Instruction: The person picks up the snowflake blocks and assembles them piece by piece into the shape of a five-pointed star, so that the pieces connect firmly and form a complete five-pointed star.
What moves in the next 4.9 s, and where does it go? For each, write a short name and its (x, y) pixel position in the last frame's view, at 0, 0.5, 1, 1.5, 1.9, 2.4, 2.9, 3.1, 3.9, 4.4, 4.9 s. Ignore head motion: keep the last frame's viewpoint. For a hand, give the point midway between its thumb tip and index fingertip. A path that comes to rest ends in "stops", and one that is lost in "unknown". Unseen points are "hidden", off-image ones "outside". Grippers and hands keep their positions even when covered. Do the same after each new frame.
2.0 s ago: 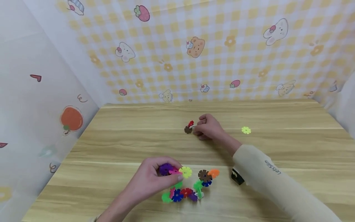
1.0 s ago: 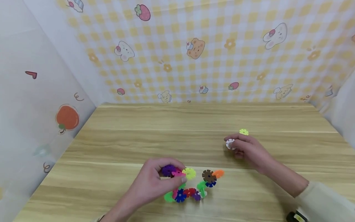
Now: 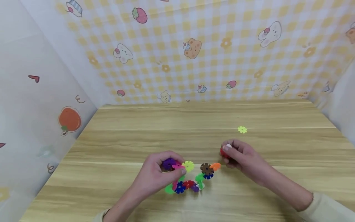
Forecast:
multicolored snowflake block star assembly: (189, 177) (189, 173) (189, 173) (190, 175) (193, 174) (193, 173) (195, 171) (195, 174) (196, 175) (193, 169) (192, 169)
white, red and brown snowflake cluster: (226, 150) (219, 148) (212, 159) (206, 167) (208, 166) (206, 166) (207, 165) (208, 166) (197, 158) (186, 148) (186, 150)
left hand: (184, 171) (183, 169) (184, 170) (184, 173) (190, 174) (191, 174) (194, 171) (195, 170) (198, 160) (186, 149) (186, 151)
right hand: (223, 149) (217, 145) (210, 161) (202, 171) (204, 169) (202, 171) (202, 167) (204, 164) (209, 139) (251, 126) (239, 130)

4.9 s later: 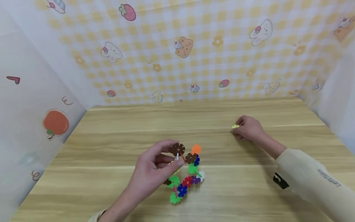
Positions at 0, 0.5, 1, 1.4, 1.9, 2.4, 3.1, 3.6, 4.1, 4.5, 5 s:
multicolored snowflake block star assembly: (185, 173) (184, 168) (185, 166) (186, 169) (189, 170) (190, 170) (190, 170) (192, 171) (192, 173) (192, 171) (196, 170)
white, red and brown snowflake cluster: (179, 153) (176, 152) (177, 153) (178, 156) (183, 161) (182, 161) (183, 163) (183, 163) (180, 163) (176, 161) (180, 159)
yellow snowflake block: (236, 126) (220, 137) (201, 157) (201, 159) (206, 158) (205, 158) (205, 160) (205, 163) (200, 164) (196, 160) (201, 156)
left hand: (179, 154) (174, 154) (174, 156) (174, 158) (183, 161) (184, 163) (190, 161) (188, 161) (186, 163) (182, 162) (185, 161)
right hand: (233, 129) (217, 137) (195, 166) (194, 170) (197, 170) (195, 171) (194, 173) (195, 153) (192, 159) (198, 157) (203, 158)

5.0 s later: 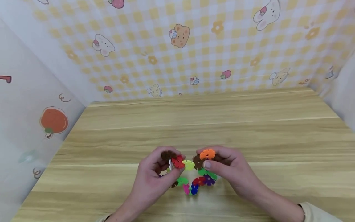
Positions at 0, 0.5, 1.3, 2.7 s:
white, red and brown snowflake cluster: (174, 161) (172, 163) (172, 168) (179, 151)
yellow snowflake block: (188, 165) (188, 164) (187, 168) (194, 155)
left hand: (179, 163) (181, 165) (183, 172) (182, 160)
right hand: (199, 160) (199, 157) (199, 169) (204, 154)

